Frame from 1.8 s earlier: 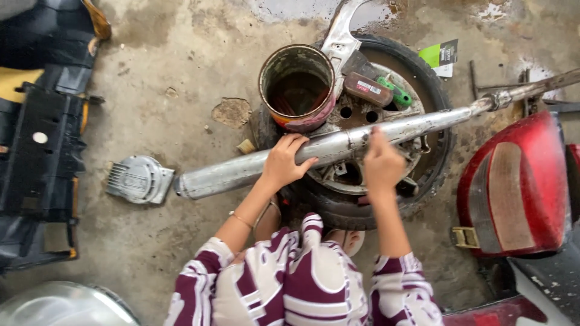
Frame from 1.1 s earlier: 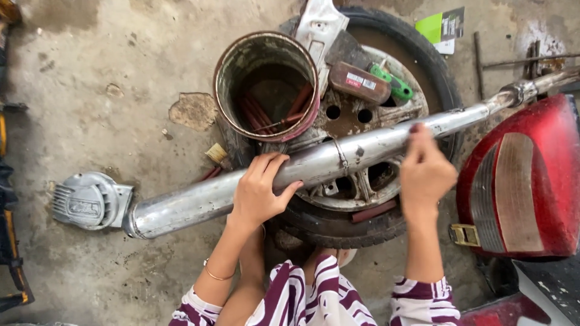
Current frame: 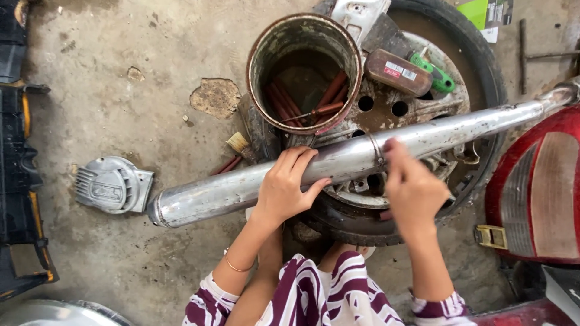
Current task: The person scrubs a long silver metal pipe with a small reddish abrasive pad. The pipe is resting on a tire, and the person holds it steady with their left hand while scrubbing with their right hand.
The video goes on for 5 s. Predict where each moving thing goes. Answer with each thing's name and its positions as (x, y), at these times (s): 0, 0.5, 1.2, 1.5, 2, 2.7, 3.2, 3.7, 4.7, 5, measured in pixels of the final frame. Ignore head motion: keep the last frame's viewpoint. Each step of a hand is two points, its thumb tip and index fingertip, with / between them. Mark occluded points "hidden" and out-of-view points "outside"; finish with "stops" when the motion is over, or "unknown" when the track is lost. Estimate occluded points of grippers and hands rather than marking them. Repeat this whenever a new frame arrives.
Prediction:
small reddish abrasive pad: (389, 146) (377, 161) (382, 132) (398, 104) (409, 112) (426, 125) (382, 157) (361, 167) (392, 146) (380, 148)
left hand: (328, 178)/(315, 153) (329, 178)/(316, 154) (329, 178)/(315, 154) (329, 182)/(312, 157) (328, 187)/(299, 137) (329, 173)/(300, 135) (329, 171)/(306, 133) stops
right hand: (385, 151)/(387, 146) (376, 170)/(376, 159) (383, 137)/(386, 137) (404, 107)/(404, 102) (313, 69)/(311, 73) (431, 131)/(436, 127) (380, 154)/(385, 173) (357, 171)/(368, 181) (386, 150)/(387, 157) (374, 151)/(381, 159)

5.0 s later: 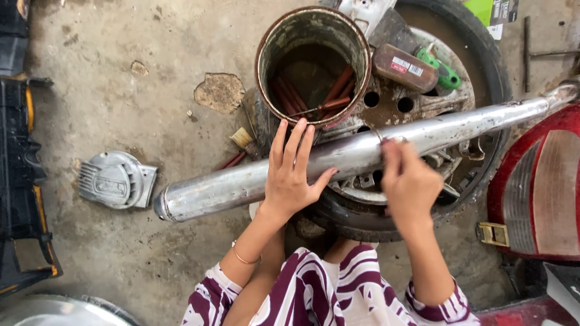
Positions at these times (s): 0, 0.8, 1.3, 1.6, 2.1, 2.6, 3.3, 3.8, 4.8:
small reddish abrasive pad: (387, 143) (377, 134) (383, 130) (376, 140) (385, 136) (394, 136) (376, 162) (373, 164) (400, 139)
right hand: (381, 147)/(388, 155) (379, 139)/(391, 142) (385, 135)/(395, 136) (376, 142)/(390, 151) (381, 140)/(395, 147) (392, 140)/(400, 143) (375, 166)/(381, 166) (368, 171)/(376, 174) (399, 142)/(406, 147)

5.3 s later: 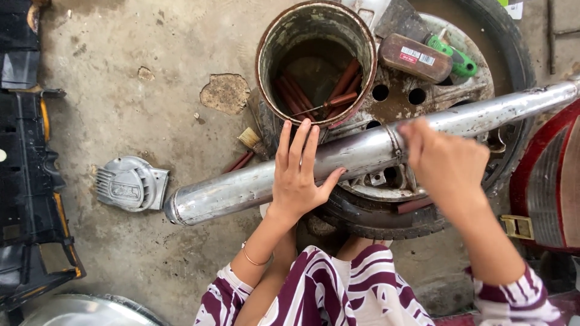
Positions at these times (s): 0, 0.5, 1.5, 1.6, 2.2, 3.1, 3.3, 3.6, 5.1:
small reddish abrasive pad: (403, 129) (391, 130) (383, 137) (395, 124) (395, 126) (385, 144) (406, 127) (389, 145) (396, 154)
right hand: (407, 123)/(415, 143) (394, 123)/(400, 136) (388, 131)/(405, 145) (395, 118)/(410, 135) (395, 119)/(410, 140) (389, 143)/(391, 154) (402, 126)/(406, 140) (394, 143)/(392, 154) (393, 158)/(403, 164)

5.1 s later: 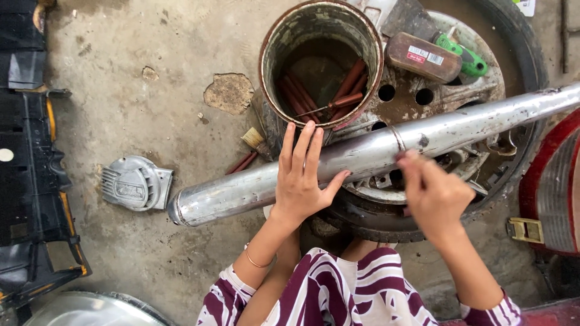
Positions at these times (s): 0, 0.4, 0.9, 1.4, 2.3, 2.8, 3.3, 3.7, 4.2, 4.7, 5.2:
small reddish abrasive pad: (401, 158) (400, 156) (404, 139) (405, 128) (391, 132) (392, 139) (401, 137) (396, 147) (393, 156) (407, 148) (424, 144)
right hand: (397, 162)/(408, 167) (403, 162)/(406, 178) (403, 140)/(412, 147) (411, 121)/(424, 137) (389, 127)/(406, 137) (396, 137)/(415, 152) (404, 131)/(407, 145) (399, 152)/(400, 156) (393, 160)/(400, 155) (410, 151)/(409, 161) (428, 145)/(428, 152)

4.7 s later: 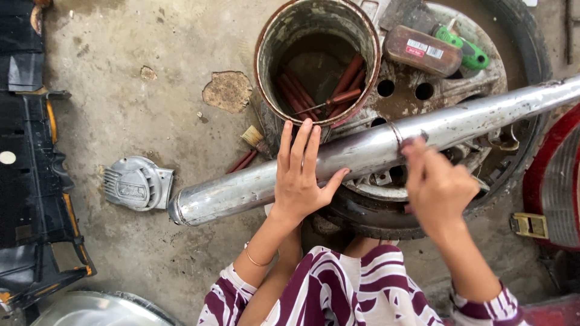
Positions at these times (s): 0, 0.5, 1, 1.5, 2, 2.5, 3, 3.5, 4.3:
small reddish abrasive pad: (407, 145) (424, 140) (381, 99) (324, 45) (412, 145) (394, 153) (392, 145) (385, 136) (386, 129)
left hand: (348, 167)/(317, 130) (348, 166)/(317, 131) (341, 174)/(304, 130) (345, 172)/(309, 130) stops
right hand: (410, 148)/(409, 158) (428, 141)/(429, 149) (318, 65)/(308, 62) (357, 52)/(332, 27) (419, 152)/(417, 139) (401, 155)/(396, 151) (398, 146)/(402, 151) (399, 131)/(396, 147) (397, 125)/(400, 137)

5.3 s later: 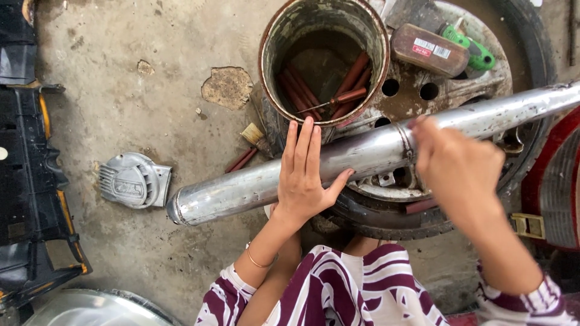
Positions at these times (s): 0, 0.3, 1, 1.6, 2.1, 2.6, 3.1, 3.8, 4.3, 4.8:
small reddish abrasive pad: (414, 125) (413, 131) (403, 150) (413, 149) (397, 160) (392, 164) (408, 146) (397, 148) (395, 141) (396, 125)
right hand: (422, 120)/(416, 134) (424, 127)/(414, 143) (411, 153)/(404, 155) (412, 153)/(416, 157) (394, 166)/(405, 177) (392, 173)/(395, 166) (412, 151)/(413, 174) (401, 150)/(411, 171) (403, 139)/(404, 149) (399, 119)/(418, 146)

